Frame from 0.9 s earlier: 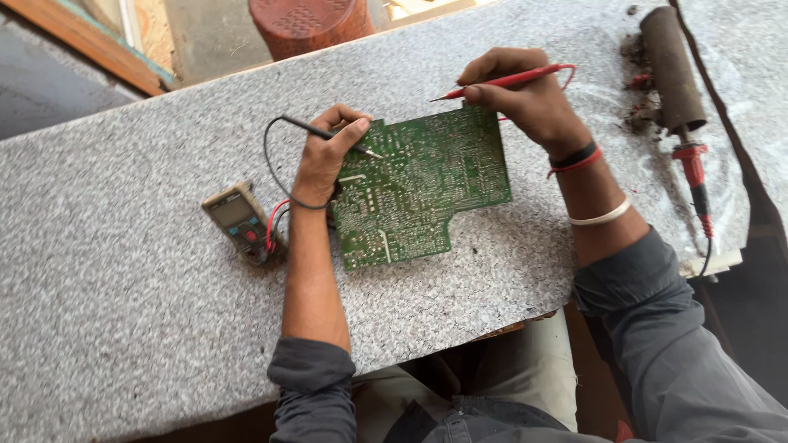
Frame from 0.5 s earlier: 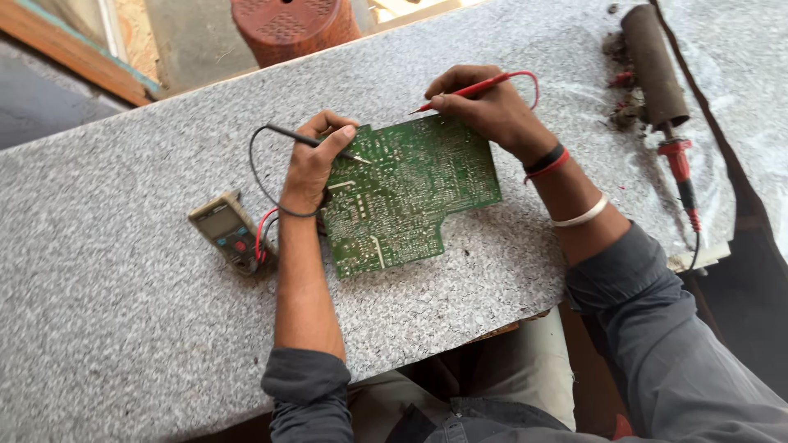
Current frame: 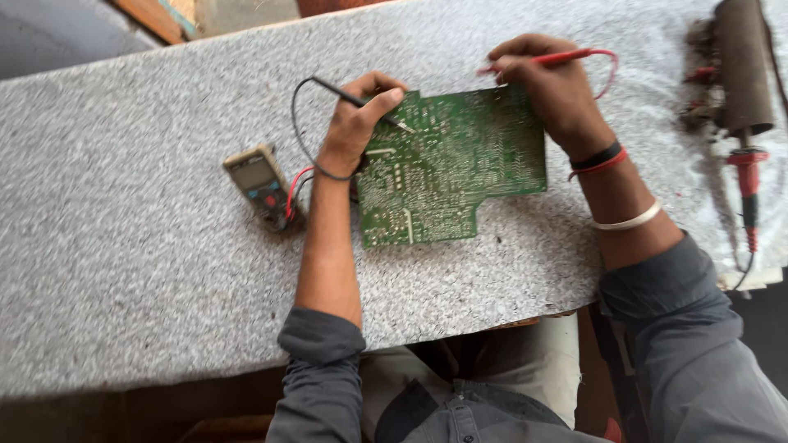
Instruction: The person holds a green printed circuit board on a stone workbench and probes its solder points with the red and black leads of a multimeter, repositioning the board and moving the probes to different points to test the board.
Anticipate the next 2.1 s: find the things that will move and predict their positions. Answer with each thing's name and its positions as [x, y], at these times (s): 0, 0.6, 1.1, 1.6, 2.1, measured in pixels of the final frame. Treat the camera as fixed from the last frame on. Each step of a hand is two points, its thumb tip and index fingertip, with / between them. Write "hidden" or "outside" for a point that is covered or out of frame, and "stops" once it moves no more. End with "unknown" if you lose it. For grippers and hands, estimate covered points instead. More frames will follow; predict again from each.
red multimeter probe: [537, 62] [542, 59] [547, 73] stops
left hand: [398, 96]/[404, 96] [402, 95]/[407, 89] [407, 93]/[410, 84] [406, 97]/[410, 85] [377, 78]/[399, 77]
right hand: [505, 61]/[492, 57] [530, 58]/[501, 58] [532, 74]/[505, 81] stops

